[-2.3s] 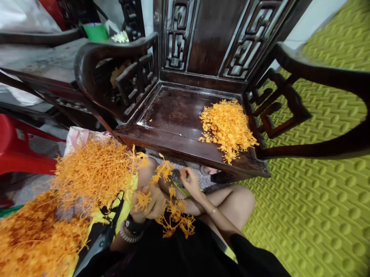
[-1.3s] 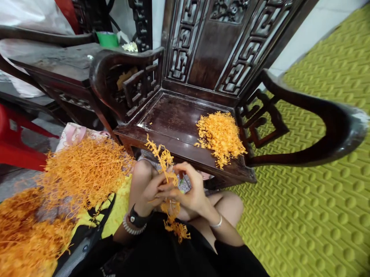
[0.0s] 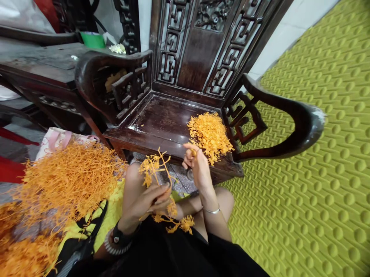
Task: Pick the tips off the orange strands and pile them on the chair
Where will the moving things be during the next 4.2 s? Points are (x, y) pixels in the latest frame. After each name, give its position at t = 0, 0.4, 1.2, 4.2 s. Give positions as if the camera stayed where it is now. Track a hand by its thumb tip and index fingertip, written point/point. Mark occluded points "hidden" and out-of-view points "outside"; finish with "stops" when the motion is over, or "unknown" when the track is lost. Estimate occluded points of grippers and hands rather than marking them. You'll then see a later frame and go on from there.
orange branched strand: (162, 185) (167, 179) (171, 186) (174, 203)
left hand: (168, 182)/(160, 201) (171, 187)/(172, 205) (177, 193)/(171, 212) (173, 213)/(153, 233)
right hand: (196, 148)/(183, 147) (182, 154)/(170, 166) (187, 158)/(166, 167) (348, 127)/(292, 152)

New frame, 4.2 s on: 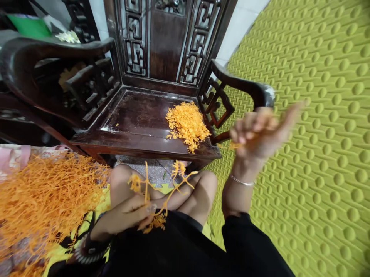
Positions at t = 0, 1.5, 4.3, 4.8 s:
orange branched strand: (157, 196) (151, 173) outside outside
right hand: (287, 97)/(250, 126) (166, 144)/(146, 152) unknown

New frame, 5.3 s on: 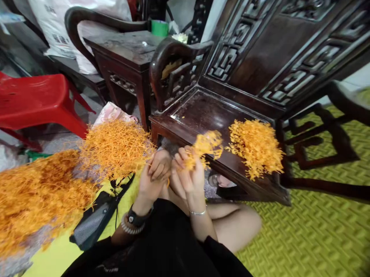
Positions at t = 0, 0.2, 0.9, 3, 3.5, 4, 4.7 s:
orange branched strand: (194, 155) (232, 192) (256, 193) (283, 246) (291, 262) (201, 205) (206, 184)
left hand: (155, 155)/(150, 174) (169, 163)/(158, 184) (181, 174)/(191, 185) (270, 207)/(280, 198) unknown
right hand: (192, 148)/(186, 155) (268, 184)/(239, 186) outside/(301, 192) outside/(359, 272) outside outside/(337, 166) (277, 140)/(275, 140)

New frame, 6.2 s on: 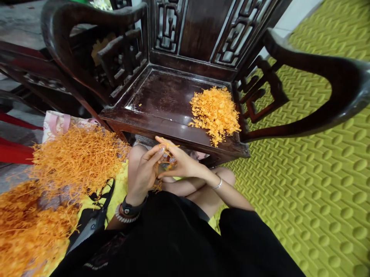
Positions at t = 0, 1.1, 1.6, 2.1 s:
orange branched strand: (164, 163) (150, 174) (146, 197) (107, 166)
left hand: (163, 149)/(162, 147) (141, 161)/(133, 181) (102, 163)/(109, 183) (75, 139)/(83, 169)
right hand: (159, 176)/(155, 142) (163, 178)/(157, 181) (180, 183)/(178, 190) (270, 124)/(254, 136)

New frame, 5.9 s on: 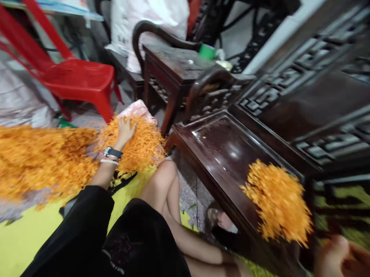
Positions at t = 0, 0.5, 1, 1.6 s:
left hand: (134, 124)/(131, 121) (47, 151)/(16, 142) (12, 155)/(16, 150) (50, 181)/(44, 163)

